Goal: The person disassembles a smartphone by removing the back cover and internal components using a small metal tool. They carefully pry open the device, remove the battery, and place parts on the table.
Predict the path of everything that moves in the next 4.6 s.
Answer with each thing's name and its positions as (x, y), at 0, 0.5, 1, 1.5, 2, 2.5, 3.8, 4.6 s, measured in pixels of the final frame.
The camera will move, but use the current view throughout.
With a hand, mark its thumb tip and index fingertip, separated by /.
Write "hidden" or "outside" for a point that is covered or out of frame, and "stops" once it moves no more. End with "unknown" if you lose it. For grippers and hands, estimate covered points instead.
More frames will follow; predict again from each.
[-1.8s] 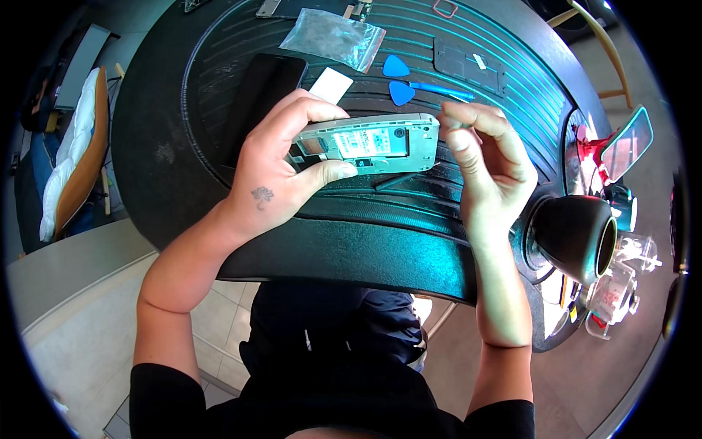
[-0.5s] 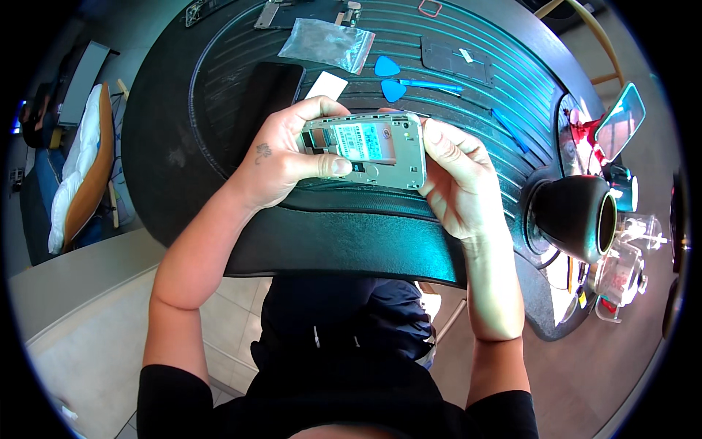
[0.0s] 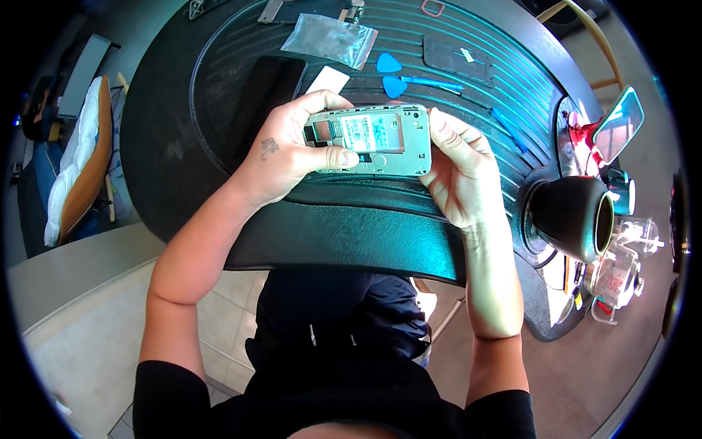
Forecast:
white smartphone with back cover removed: (367, 140) (373, 134) (367, 135) (366, 139) (362, 145) (358, 143) (316, 99) (308, 118)
black-handled precision screwdriver: (400, 160) (400, 160) (400, 160) (400, 160) (400, 160) (400, 160) (400, 160) (464, 99)
left hand: (357, 165)/(355, 119) (360, 161)/(356, 110) (361, 161)/(353, 112) (357, 173)/(344, 121) (357, 185)/(337, 134) (354, 181)/(337, 135) (297, 115)/(305, 67) (319, 120)/(319, 64)
right hand: (445, 113)/(412, 111) (456, 110)/(416, 100) (440, 120)/(405, 90) (460, 116)/(417, 94) (460, 131)/(418, 102) (445, 127)/(422, 113) (484, 108)/(486, 94) (475, 101)/(476, 89)

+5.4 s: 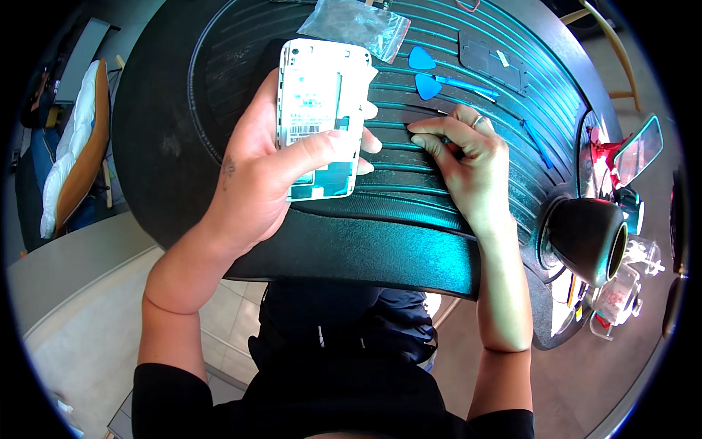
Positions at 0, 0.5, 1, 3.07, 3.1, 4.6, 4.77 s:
white smartphone with back cover removed: (321, 120) (319, 120) (326, 127) (339, 134) (338, 134) (345, 142) (336, 135)
black-handled precision screwdriver: (452, 147) (502, 146) (501, 161) (529, 63) (535, 63) (446, 171) (457, 145)
small pale yellow sticker: (502, 58) (502, 58) (502, 58) (506, 55) (510, 57) (370, 158) (364, 155)
left hand: (340, 129)/(345, 72) (341, 131)/(343, 76) (344, 139)/(347, 85) (355, 147)/(360, 92) (355, 147)/(359, 92) (376, 175)/(377, 110) (367, 159)/(366, 100)
right hand: (420, 144)/(421, 129) (501, 120)/(478, 115) (501, 124)/(479, 122) (511, 56)/(515, 56) (514, 56)/(517, 57) (406, 172)/(399, 151) (399, 156)/(420, 140)

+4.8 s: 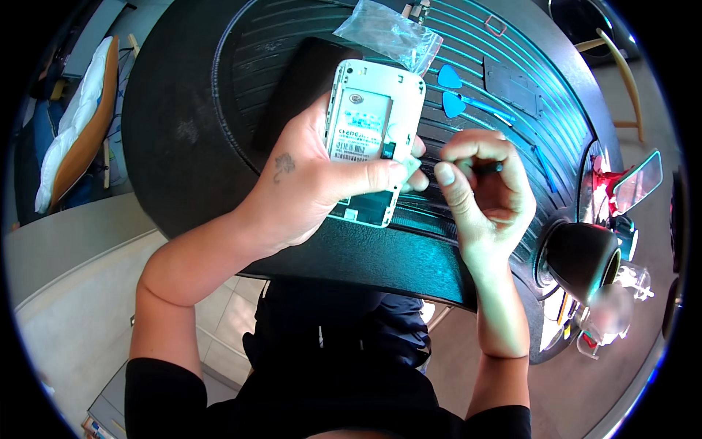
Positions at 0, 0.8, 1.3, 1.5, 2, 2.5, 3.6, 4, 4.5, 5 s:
white smartphone with back cover removed: (372, 143) (379, 139) (378, 142) (377, 141) (375, 139) (372, 138) (365, 132) (373, 138) (401, 155) (400, 152)
black-handled precision screwdriver: (486, 168) (447, 169) (448, 163) (448, 163) (449, 162) (444, 172) (549, 95) (540, 121) (519, 169) (497, 194)
small pale yellow sticker: (408, 168) (400, 152) (399, 154) (402, 159) (400, 164) (404, 163) (528, 99) (522, 96) stops
left hand: (402, 170)/(402, 113) (392, 155)/(405, 103) (390, 151)/(401, 102) (388, 148)/(400, 103) (386, 148)/(399, 103) (390, 155)/(397, 104) (369, 133)/(388, 96) (363, 153)/(396, 96) (368, 183)/(413, 110) (377, 207)/(417, 104)
right hand: (426, 170)/(448, 157) (409, 172)/(422, 154) (417, 168)/(422, 152) (417, 169)/(421, 153) (405, 169)/(425, 158) (401, 172)/(420, 172) (532, 104)/(535, 103) (546, 64)/(550, 75) (548, 148)/(512, 147) (533, 169)/(497, 178)

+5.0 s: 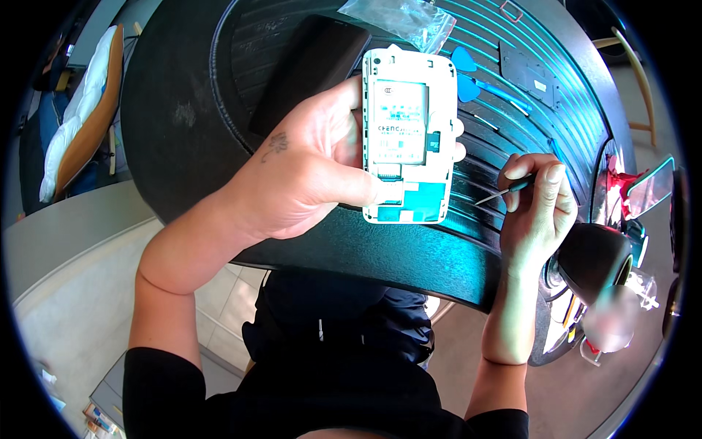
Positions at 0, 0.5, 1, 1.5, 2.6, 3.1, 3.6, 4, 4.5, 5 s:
white smartphone with back cover removed: (408, 136) (408, 138) (408, 140) (411, 141) (405, 129) (403, 128) (374, 104) (367, 107) (388, 121) (373, 116)
black-handled precision screwdriver: (513, 188) (517, 230) (505, 238) (511, 225) (453, 264) (431, 251) (421, 228) (434, 223) (464, 235) (465, 218)
left hand: (381, 197)/(429, 85) (384, 197)/(431, 88) (383, 197)/(429, 87) (385, 201)/(428, 87) (388, 183)/(420, 79) (388, 174)/(410, 73) (376, 162)/(374, 58) (369, 159)/(389, 54) (401, 197)/(408, 52) (421, 207)/(422, 51)
right hand: (553, 163)/(514, 170) (518, 266)/(514, 212) (468, 278)/(496, 222) (478, 252)/(505, 205) (420, 295)/(441, 244) (394, 266)/(416, 227) (399, 230)/(426, 210) (425, 230)/(428, 206) (434, 250)/(436, 219) (446, 231)/(480, 216)

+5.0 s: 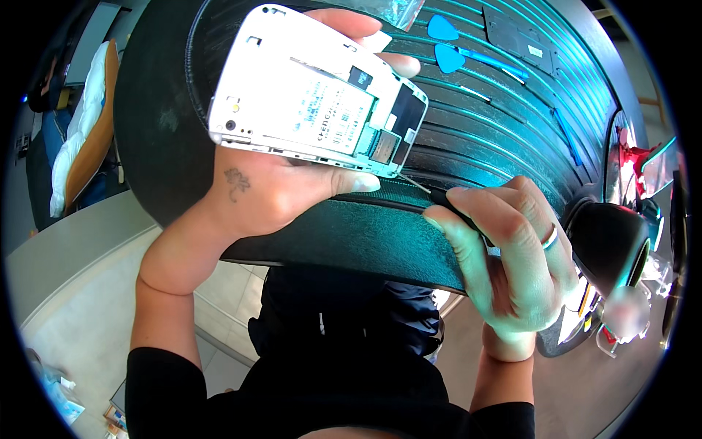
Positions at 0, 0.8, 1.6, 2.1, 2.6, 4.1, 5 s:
white smartphone with back cover removed: (324, 97) (326, 89) (310, 106) (310, 83) (306, 90) (336, 82) (358, 107)
black-handled precision screwdriver: (449, 202) (463, 189) (468, 200) (463, 182) (460, 190) (462, 189) (507, 188)
left hand: (393, 193)/(373, 19) (377, 183)/(382, 28) (403, 200)/(374, 22) (393, 190)/(370, 5) (393, 208)/outside (385, 176)/(378, 23) (386, 215)/(422, 55)
right hand: (428, 218)/(465, 199) (451, 196)/(472, 183) (448, 198)/(474, 198) (455, 178)/(465, 190) (450, 189)/(466, 189) (455, 186)/(453, 167) unknown

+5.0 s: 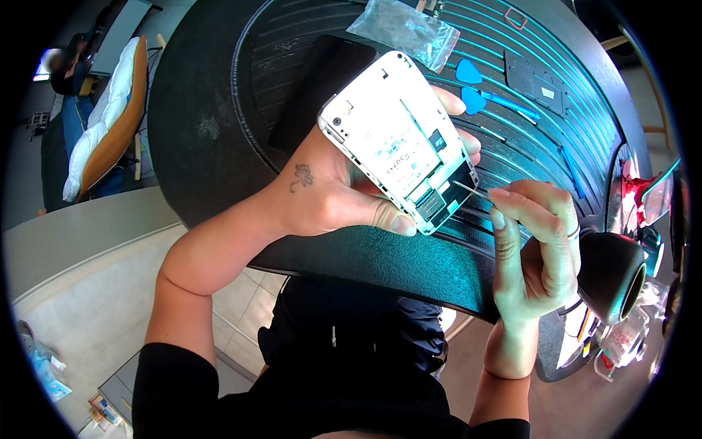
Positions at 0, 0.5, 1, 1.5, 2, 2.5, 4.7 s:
white smartphone with back cover removed: (399, 143) (405, 149) (414, 170) (411, 164) (415, 168) (431, 176) (430, 258)
black-handled precision screwdriver: (514, 217) (536, 218) (540, 206) (510, 240) (505, 230) (504, 243) (482, 230)
left hand: (415, 235)/(454, 102) (414, 238)/(454, 103) (409, 251)/(458, 129) (415, 274)/(453, 119) (413, 293)/(437, 118) (416, 274)/(448, 127) (436, 248)/(470, 169)

